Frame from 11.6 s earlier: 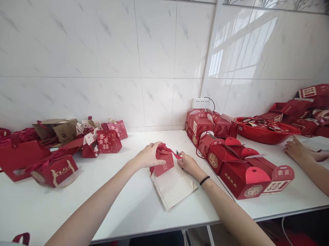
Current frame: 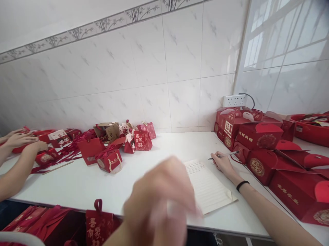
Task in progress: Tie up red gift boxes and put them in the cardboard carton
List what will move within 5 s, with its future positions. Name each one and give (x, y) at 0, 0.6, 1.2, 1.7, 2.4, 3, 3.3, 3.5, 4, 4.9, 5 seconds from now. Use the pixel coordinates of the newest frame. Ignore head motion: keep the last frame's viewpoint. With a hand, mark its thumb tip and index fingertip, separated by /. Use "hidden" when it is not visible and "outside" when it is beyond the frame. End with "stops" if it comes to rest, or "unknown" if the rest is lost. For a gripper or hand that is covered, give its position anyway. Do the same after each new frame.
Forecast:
red floral gift box with loop handle: (142, 141) (143, 140) (199, 152) (206, 170) (189, 151) (204, 171) (206, 170) stops
clear pen with black grip: (222, 156) (220, 154) (232, 158) (232, 168) (197, 163) (224, 157) (228, 157) (226, 159) (224, 162) stops
left hand: (175, 158)/(185, 159) (140, 136)/(142, 126) (191, 139)/(190, 121) (203, 156)/(196, 139) (186, 143)/(190, 141) (198, 152)/(194, 152) (200, 154)/(206, 151) (201, 156)/(209, 151) stops
right hand: (212, 155)/(215, 158) (211, 154)/(214, 157) (222, 143)/(217, 146) (214, 153)/(216, 154) (186, 159)/(194, 151) (203, 156)/(209, 157) (208, 147)/(211, 149) (207, 150)/(212, 150) (207, 155)/(211, 152) (209, 156)/(212, 154) (209, 156)/(213, 155)

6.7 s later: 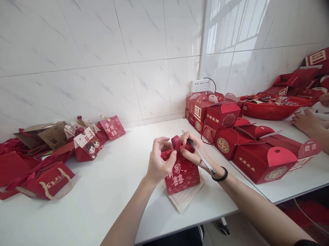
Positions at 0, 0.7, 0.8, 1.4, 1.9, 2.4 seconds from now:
red floral gift box with loop handle: (181, 170) (181, 170) (181, 170) (181, 170) (180, 167) (159, 171)
clear pen with black grip: (199, 152) (199, 152) (199, 152) (199, 152) (201, 147) (188, 145)
left hand: (175, 152)/(169, 142) (176, 152)/(171, 152) (175, 152)/(174, 152) (174, 152)/(183, 146) (174, 159)/(169, 145) (146, 168)/(145, 161)
right hand: (180, 149)/(186, 146) (181, 149)/(186, 145) (180, 149)/(186, 146) (181, 150)/(185, 146) (181, 145)/(185, 142) (180, 141)/(182, 144)

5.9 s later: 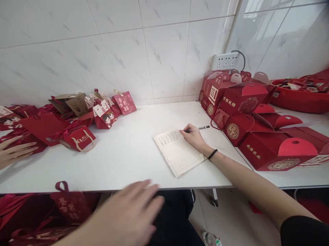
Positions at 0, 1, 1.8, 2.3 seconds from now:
left hand: (155, 228)/(164, 200) (217, 182)/(216, 176) (216, 177)/(208, 168) (218, 177)/(209, 168)

